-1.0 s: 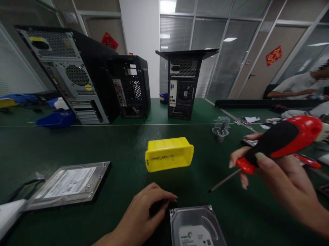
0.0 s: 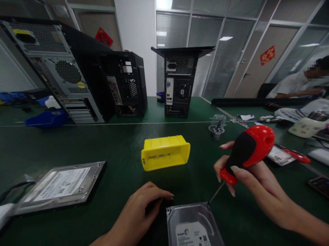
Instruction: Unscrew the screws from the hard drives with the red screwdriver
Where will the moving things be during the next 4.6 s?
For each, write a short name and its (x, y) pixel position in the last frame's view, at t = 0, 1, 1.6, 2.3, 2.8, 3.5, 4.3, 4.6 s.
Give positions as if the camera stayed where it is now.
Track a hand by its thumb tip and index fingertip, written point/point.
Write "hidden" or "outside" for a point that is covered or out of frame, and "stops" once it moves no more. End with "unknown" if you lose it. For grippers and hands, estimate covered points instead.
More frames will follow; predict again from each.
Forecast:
red and black screwdriver: (238, 161) (239, 163) (240, 164) (247, 171) (246, 169) (245, 165) (251, 169) (247, 172)
left hand: (156, 201)/(172, 199) (157, 201)/(173, 199) (158, 200)/(172, 198) (160, 200)/(173, 197) (208, 212)/(215, 205) (212, 213)/(224, 188) (214, 214)/(221, 190) (217, 216)/(220, 188)
right hand: (234, 167)/(222, 149) (234, 169)/(222, 150) (230, 173)/(224, 156) (225, 185)/(275, 137) unknown

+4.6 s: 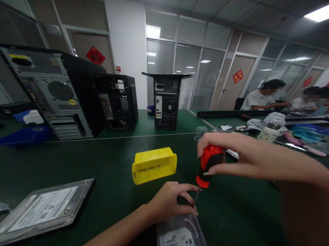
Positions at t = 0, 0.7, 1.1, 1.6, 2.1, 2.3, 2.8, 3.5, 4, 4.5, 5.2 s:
red and black screwdriver: (207, 172) (210, 173) (207, 170) (207, 170) (208, 172) (208, 172) (207, 174) (199, 176) (200, 177) (202, 177) (199, 178)
left hand: (199, 218)/(201, 192) (192, 213)/(200, 194) (193, 214)/(199, 194) (192, 214)/(198, 193) (192, 212)/(197, 193) (192, 212)/(197, 193) (191, 214)/(197, 193) (192, 214)/(197, 193) (192, 213)/(198, 194) (191, 212)/(200, 199) (192, 214)/(198, 209)
right hand: (210, 174)/(199, 159) (218, 177)/(204, 158) (217, 171)/(202, 155) (216, 171)/(202, 156) (217, 172)/(202, 157) (217, 172)/(202, 157) (214, 177)/(202, 160) (186, 174)/(193, 161) (206, 174)/(191, 160) (213, 184)/(196, 160) (196, 179)/(186, 162)

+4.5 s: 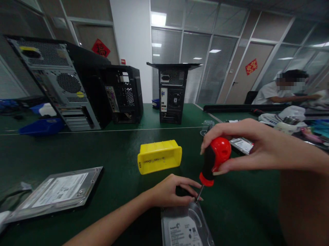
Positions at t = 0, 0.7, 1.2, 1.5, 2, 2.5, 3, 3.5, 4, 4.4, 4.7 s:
left hand: (195, 203)/(205, 192) (196, 205)/(202, 201) (196, 203)/(203, 202) (196, 202)/(202, 202) (196, 202)/(202, 202) (196, 202)/(202, 202) stops
right hand: (222, 176)/(204, 151) (203, 171)/(193, 153) (220, 164)/(203, 152) (211, 170)/(204, 154) (203, 163)/(204, 154) (205, 163)/(205, 157) (225, 166)/(206, 147) (203, 166)/(192, 150) (224, 157)/(213, 142) (204, 167)/(197, 158) (224, 163)/(210, 141)

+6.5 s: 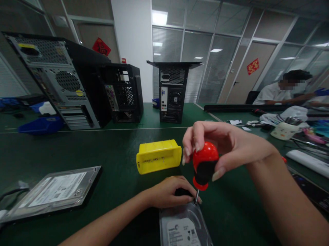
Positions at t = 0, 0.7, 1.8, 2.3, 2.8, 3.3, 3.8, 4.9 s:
red and black screwdriver: (203, 172) (205, 166) (215, 165) (218, 170) (216, 165) (216, 163) (209, 166) (215, 166)
left hand: (196, 201)/(204, 204) (196, 202)/(204, 205) (196, 202)/(203, 205) (196, 203)/(203, 206) (197, 206)/(205, 196) (200, 206)/(205, 202) stops
right hand: (220, 181)/(202, 151) (205, 154)/(197, 143) (226, 166)/(207, 149) (242, 174)/(220, 164) (232, 166)/(213, 155) (230, 167)/(211, 145) (212, 178)/(203, 152) (212, 161)/(200, 153)

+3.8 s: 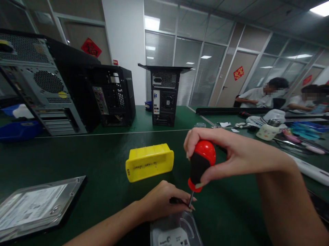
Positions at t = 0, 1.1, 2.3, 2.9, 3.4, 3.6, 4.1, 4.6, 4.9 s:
left hand: (190, 212)/(198, 210) (192, 214)/(196, 210) (191, 214)/(196, 210) (192, 214)/(197, 212) (194, 215)/(199, 207) (193, 215)/(196, 208) (193, 216)/(194, 205) stops
right hand: (201, 186)/(192, 159) (200, 169)/(189, 160) (206, 181)/(195, 159) (196, 180)/(187, 160) (200, 176)/(185, 161) (197, 178)/(186, 159) (200, 180)/(190, 158) (202, 181)/(190, 159) (202, 183)/(192, 159)

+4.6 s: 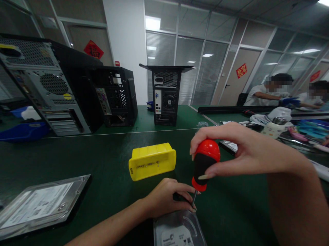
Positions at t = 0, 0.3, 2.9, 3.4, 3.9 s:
right hand: (205, 179)/(193, 157) (205, 180)/(195, 157) (203, 177)/(195, 154) (207, 179)/(199, 160) (206, 177)/(196, 157)

